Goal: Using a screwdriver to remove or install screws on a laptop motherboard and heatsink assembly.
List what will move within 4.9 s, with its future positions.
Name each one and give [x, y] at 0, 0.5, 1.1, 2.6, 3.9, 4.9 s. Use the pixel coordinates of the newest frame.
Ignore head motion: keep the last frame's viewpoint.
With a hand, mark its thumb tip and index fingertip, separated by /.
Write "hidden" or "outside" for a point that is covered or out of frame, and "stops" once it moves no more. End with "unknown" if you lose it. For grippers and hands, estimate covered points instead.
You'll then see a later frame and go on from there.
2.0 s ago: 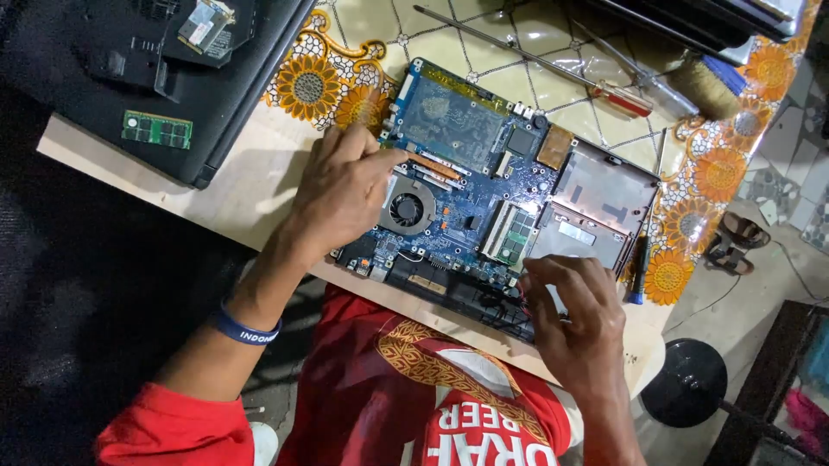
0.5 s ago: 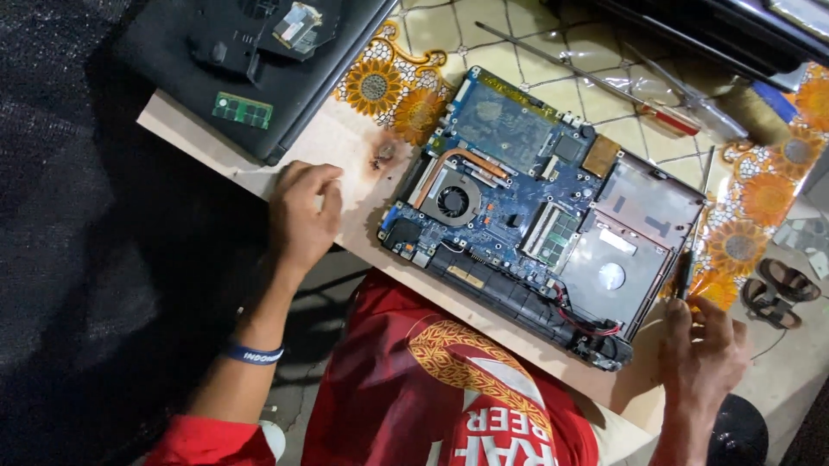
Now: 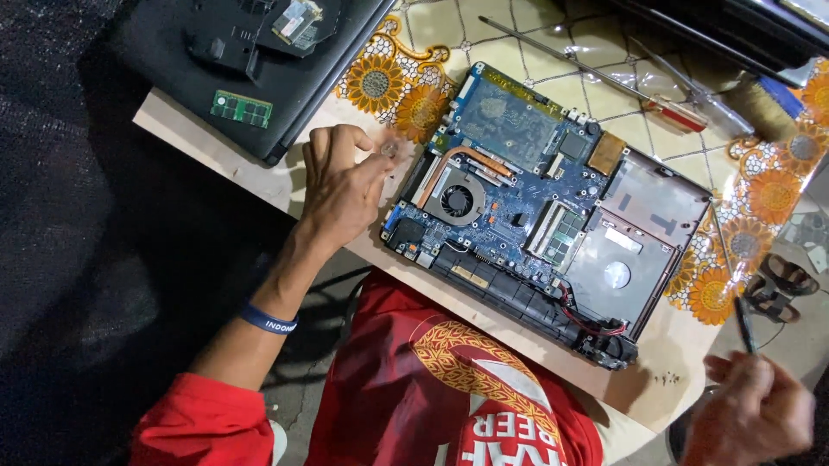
long screwdriver with black and blue handle: [740, 306] [740, 322] [741, 368] [700, 222] [677, 180] [683, 188]
tiny metal screw: hidden hidden [494, 261] hidden [538, 171] [541, 171]
left hand: [379, 174]/[393, 162] [391, 164]/[387, 169] [488, 264]/[490, 269] [502, 183]/[499, 186] [508, 166]/[524, 167] [513, 166]/[516, 171]
right hand: [762, 364]/[741, 355] outside/[810, 390] outside/[811, 397] [768, 231]/[811, 231] [699, 178]/[750, 180] [710, 183]/[754, 189]

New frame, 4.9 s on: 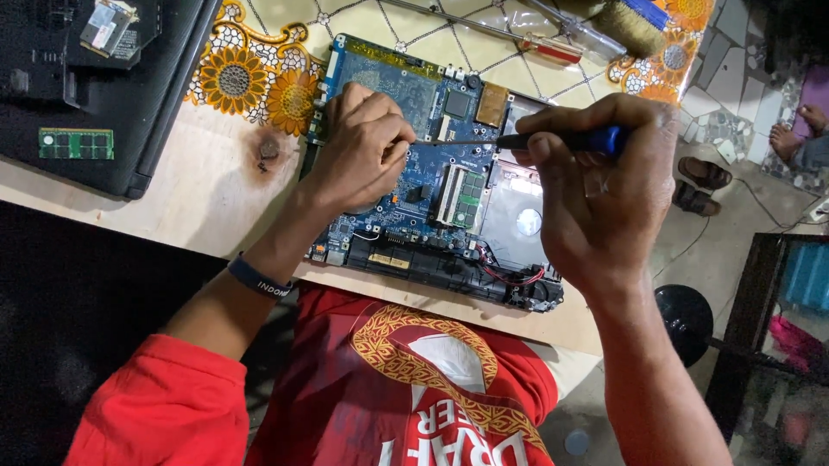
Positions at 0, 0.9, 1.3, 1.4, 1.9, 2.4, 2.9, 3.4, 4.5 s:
long screwdriver with black and blue handle: [508, 142] [520, 137] [524, 141] [524, 142] [515, 142] [511, 142] [519, 145] [520, 151] [543, 149]
left hand: [401, 138]/[406, 144] [395, 137]/[409, 144] [397, 141]/[402, 148] [395, 140]/[400, 149] [400, 139]/[400, 148] [410, 142]/[403, 149] [413, 140]/[405, 143] [412, 139]/[407, 141] [384, 143]/[401, 143]
right hand: [545, 128]/[581, 127] [557, 122]/[592, 121] [564, 123]/[597, 125] [562, 126]/[595, 128] [542, 130]/[579, 125] [541, 137]/[579, 130] [557, 139]/[592, 136] [559, 136]/[596, 138] [587, 146]/[616, 147]

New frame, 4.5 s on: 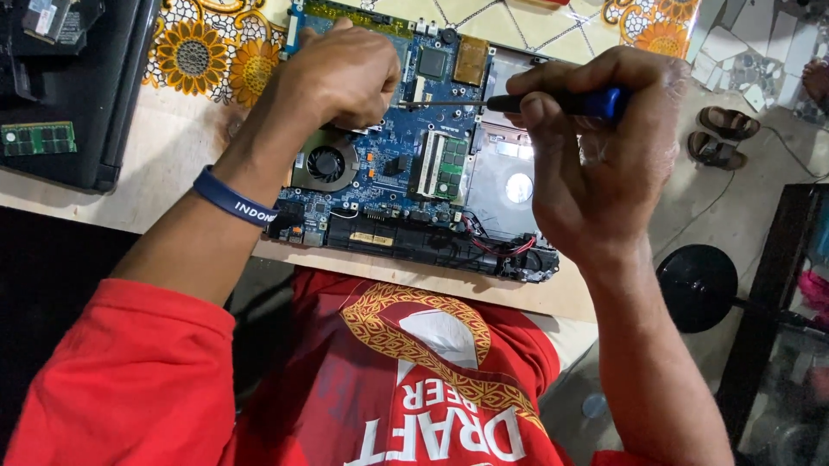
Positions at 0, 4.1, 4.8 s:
long screwdriver with black and blue handle: [497, 104] [379, 70] [376, 48]
tiny metal screw: [390, 106] [332, 123] [318, 122]
left hand: [356, 114]/[372, 112] [313, 115]/[318, 108] [312, 115]/[316, 119]
right hand: [547, 95]/[579, 93] [412, 34]/outside [414, 17]/[391, 4]

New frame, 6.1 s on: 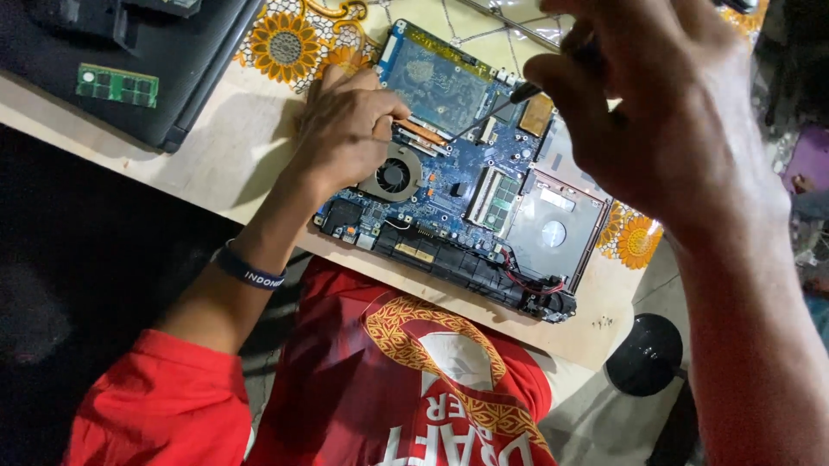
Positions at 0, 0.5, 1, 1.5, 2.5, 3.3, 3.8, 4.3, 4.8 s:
long screwdriver with black and blue handle: [522, 93] [522, 103] [648, 220] [696, 265] [626, 285] [611, 284] [619, 288] [635, 240] [626, 257]
tiny metal screw: hidden hidden hidden hidden hidden hidden hidden [312, 120] [402, 210]
left hand: [373, 124]/[401, 122] [381, 117]/[395, 128] [322, 71]/[340, 62] [280, 147]/[286, 136] [285, 136]/[287, 145] [301, 137]/[301, 112] [315, 139]/[308, 123] [300, 109]/[302, 118] [394, 213]/[396, 222]
right hand: [549, 62]/[555, 11] [569, 80]/[578, 84] unknown

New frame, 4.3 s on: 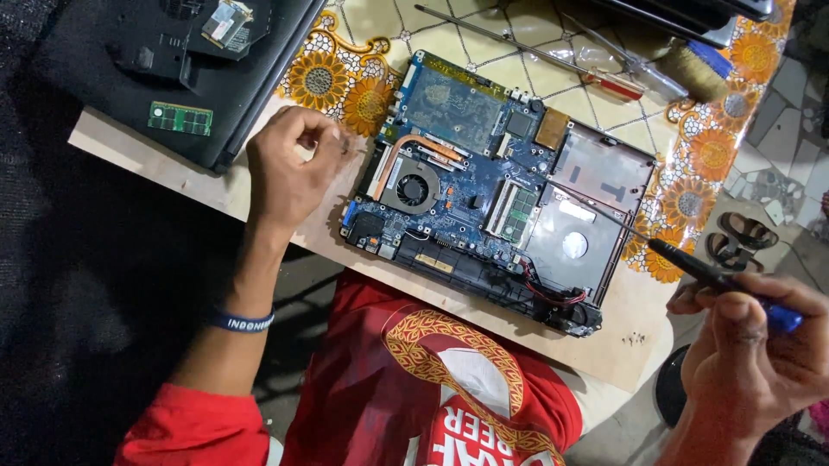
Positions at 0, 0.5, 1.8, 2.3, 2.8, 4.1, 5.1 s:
long screwdriver with black and blue handle: [658, 247] [642, 259] [583, 134] [519, 118] [520, 100] [454, 83] [486, 54]
tiny metal screw: [343, 140] [420, 216] hidden [431, 150] [435, 138] [433, 135] hidden
left hand: [332, 130]/[334, 138] [413, 217]/[416, 228] [425, 164]/[423, 169] [418, 135]/[424, 145] [420, 121]/[426, 135] [409, 123]/[420, 141] [472, 105]/[488, 80]
right hand: [737, 295]/[749, 288] outside/[786, 273] [667, 91]/[685, 112] [562, 80]/[563, 93] [568, 55]/[569, 72] [456, 64]/[484, 73] [556, 83]/[538, 108]

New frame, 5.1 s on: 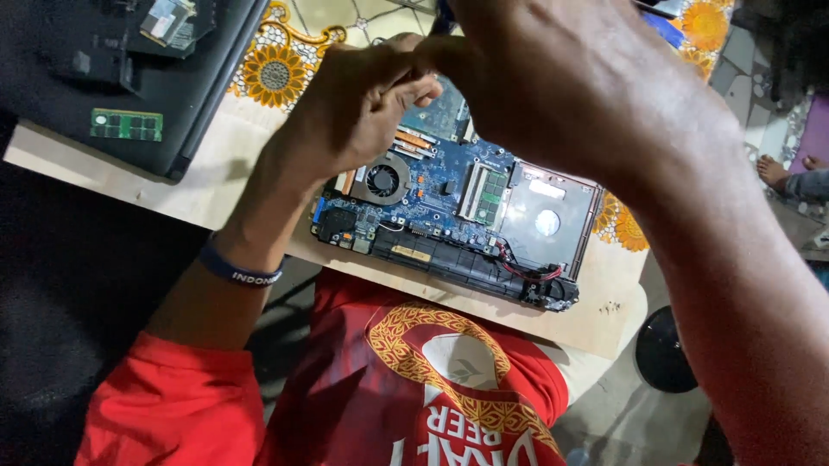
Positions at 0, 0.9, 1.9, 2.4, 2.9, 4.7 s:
long screwdriver with black and blue handle: [438, 31] [411, 45] [409, 52] [418, 51] [400, 40] [418, 63]
left hand: [431, 86]/[443, 59] [419, 62]/[427, 76] [421, 78]/[430, 51] [433, 63]/outside [408, 67]/[429, 27] [427, 84]/[428, 88]

